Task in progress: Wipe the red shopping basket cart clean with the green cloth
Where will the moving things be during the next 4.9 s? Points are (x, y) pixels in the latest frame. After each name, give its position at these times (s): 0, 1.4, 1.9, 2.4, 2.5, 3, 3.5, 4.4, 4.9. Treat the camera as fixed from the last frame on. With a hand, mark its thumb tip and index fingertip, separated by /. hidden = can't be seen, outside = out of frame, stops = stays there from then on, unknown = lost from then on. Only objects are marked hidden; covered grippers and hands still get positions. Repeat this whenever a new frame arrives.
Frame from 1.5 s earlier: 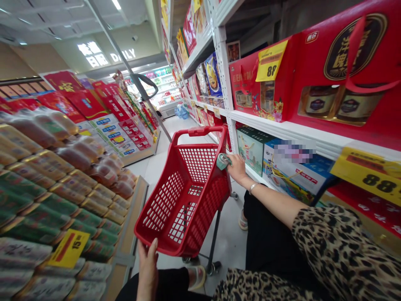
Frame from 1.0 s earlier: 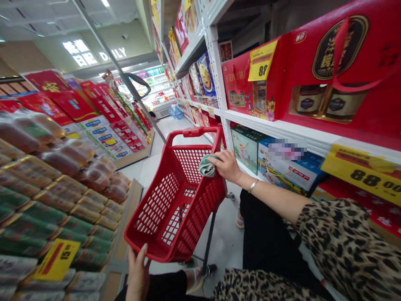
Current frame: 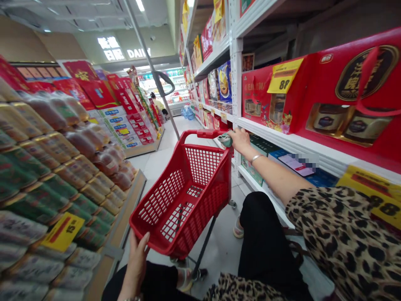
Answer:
red shopping basket cart: (187, 194) (195, 177) (196, 174) (191, 177) (189, 177) (186, 179) (187, 179) stops
green cloth: (225, 140) (224, 150) (219, 152) (210, 174) (210, 180) (211, 208) (209, 206) (202, 192) (205, 204)
left hand: (145, 229)/(134, 222) (175, 197)/(177, 180) (175, 189)/(179, 173) (174, 180)/(173, 184) (173, 181)/(172, 185) (170, 195)/(169, 187) (164, 202)/(168, 186) (166, 204)/(170, 185) (167, 205)/(170, 185)
right hand: (227, 139)/(223, 139) (229, 153)/(223, 151) (225, 156)/(219, 154) (215, 181)/(206, 177) (216, 186)/(206, 184) (212, 210)/(207, 210) (210, 207)/(205, 206) (204, 200)/(198, 199) (202, 218)/(201, 218)

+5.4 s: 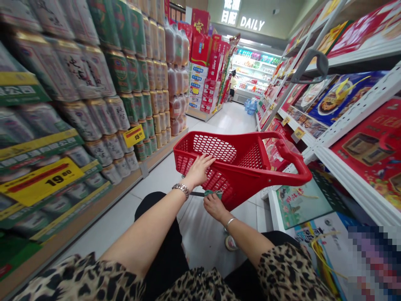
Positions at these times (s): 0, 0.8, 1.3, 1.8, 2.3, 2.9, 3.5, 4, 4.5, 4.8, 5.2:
red shopping basket cart: (231, 170) (224, 167) (218, 168) (219, 166) (216, 164) (207, 164) (201, 161) (205, 160) (216, 161) (223, 161) (233, 168)
green cloth: (212, 195) (224, 175) (235, 172) (286, 178) (304, 177) (273, 181) (211, 194) (205, 215) (216, 191) (213, 198) (209, 206)
left hand: (197, 175)/(210, 161) (199, 171)/(209, 160) (193, 172)/(207, 160) (194, 172)/(207, 161) (192, 169)/(203, 159) (205, 174)/(215, 159) (199, 174)/(210, 164) (200, 173)/(211, 163) unknown
right hand: (201, 204)/(201, 206) (223, 182)/(218, 175) (233, 177)/(228, 172) (293, 186)/(281, 176) (302, 186)/(297, 172) (276, 188)/(268, 172) (211, 196)/(206, 192) (202, 209)/(200, 208) (219, 192)/(213, 188) (210, 198)/(208, 194) (206, 202)/(204, 201)

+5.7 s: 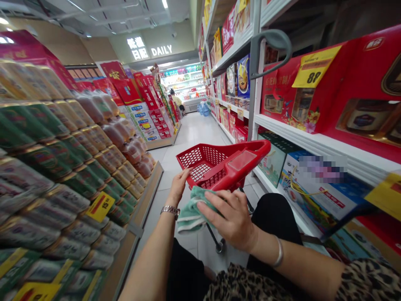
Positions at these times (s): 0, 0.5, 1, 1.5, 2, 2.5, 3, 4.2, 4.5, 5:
red shopping basket cart: (216, 170) (219, 163) (220, 163) (212, 164) (211, 165) (209, 171) (206, 174) (205, 174) (203, 174) (202, 174)
green cloth: (194, 211) (199, 193) (213, 188) (212, 182) (210, 178) (224, 168) (241, 161) (248, 158) (234, 162) (198, 180)
left hand: (185, 171)/(187, 178) (192, 187)/(193, 178) (199, 184)/(198, 177) (186, 185)/(182, 176) (181, 185)/(181, 175) (175, 182)/(175, 174) (170, 183)/(170, 176) (170, 185)/(166, 176) (168, 185)/(166, 176) (163, 184)/(159, 175)
right hand: (201, 216)/(192, 213) (209, 196)/(197, 191) (225, 186)/(210, 182) (224, 179)/(209, 174) (222, 176)/(206, 171) (235, 168)/(220, 161) (250, 164)/(236, 154) (257, 161)/(241, 153) (244, 163)/(227, 156) (205, 177)/(194, 170)

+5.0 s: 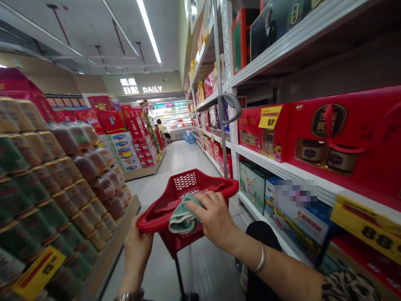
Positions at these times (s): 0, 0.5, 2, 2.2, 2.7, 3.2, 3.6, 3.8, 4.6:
red shopping basket cart: (189, 207) (192, 209) (194, 213) (195, 214) (194, 217) (194, 218) (192, 222) (192, 221) (192, 216)
green cloth: (185, 215) (225, 193) (200, 202) (177, 211) (195, 195) (196, 195) (166, 212) (168, 212) (213, 194)
right hand: (193, 211)/(181, 205) (234, 196)/(219, 185) (210, 204)/(194, 193) (187, 206)/(172, 201) (201, 195)/(191, 196) (201, 199)/(191, 199) (165, 208)/(157, 214) (160, 212)/(157, 217) (209, 192)/(208, 197)

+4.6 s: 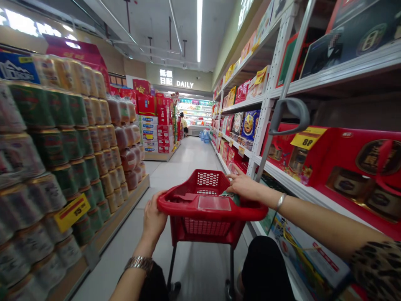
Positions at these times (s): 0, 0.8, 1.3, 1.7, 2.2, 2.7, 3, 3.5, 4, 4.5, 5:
red shopping basket cart: (206, 209) (207, 207) (204, 208) (199, 206) (196, 206) (211, 200) (203, 197) (197, 199) (198, 201) (201, 202) (205, 201)
green cloth: (231, 196) (260, 200) (251, 208) (224, 218) (250, 203) (240, 202) (230, 205) (225, 214) (219, 228) (214, 220) (211, 219)
left hand: (161, 204)/(162, 194) (158, 202)/(156, 193) (158, 201)/(155, 192) (153, 199)/(151, 190) (154, 197)/(150, 188) (189, 216)/(189, 195) (215, 205)/(217, 195) (189, 203)/(195, 199) (160, 203)/(169, 209) (154, 209)/(163, 217) (159, 206)/(166, 214)
right hand: (227, 193)/(224, 197) (271, 209)/(258, 196) (261, 226)/(251, 206) (231, 223)/(222, 215) (258, 211)/(247, 195) (249, 210)/(239, 195) (239, 214)/(231, 197) (234, 219)/(226, 204) (226, 228)/(215, 219) (219, 224)/(211, 209) (221, 226)/(213, 210)

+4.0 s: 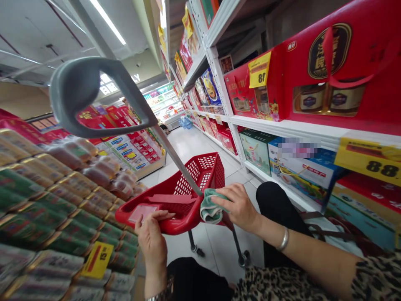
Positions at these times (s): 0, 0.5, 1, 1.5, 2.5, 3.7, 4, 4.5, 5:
red shopping basket cart: (185, 194) (187, 193) (191, 190) (197, 189) (201, 183) (197, 183) (198, 184) (199, 182) (193, 189)
green cloth: (212, 206) (205, 202) (197, 206) (222, 221) (215, 221) (202, 198) (208, 216) (188, 192) (205, 181)
left hand: (145, 221)/(161, 217) (139, 230)/(158, 227) (144, 225)/(160, 224) (144, 217)/(157, 221) (147, 201)/(155, 206) (144, 201)/(153, 204) (161, 211)/(156, 204) (166, 208)/(172, 208) (148, 211)/(152, 217)
right hand: (218, 202)/(205, 200) (212, 201)/(197, 195) (209, 205)/(194, 199) (222, 220)/(215, 222) (215, 223)/(209, 224) (207, 202)/(197, 196) (211, 217)/(202, 216) (196, 193)/(184, 188) (206, 181)/(198, 179)

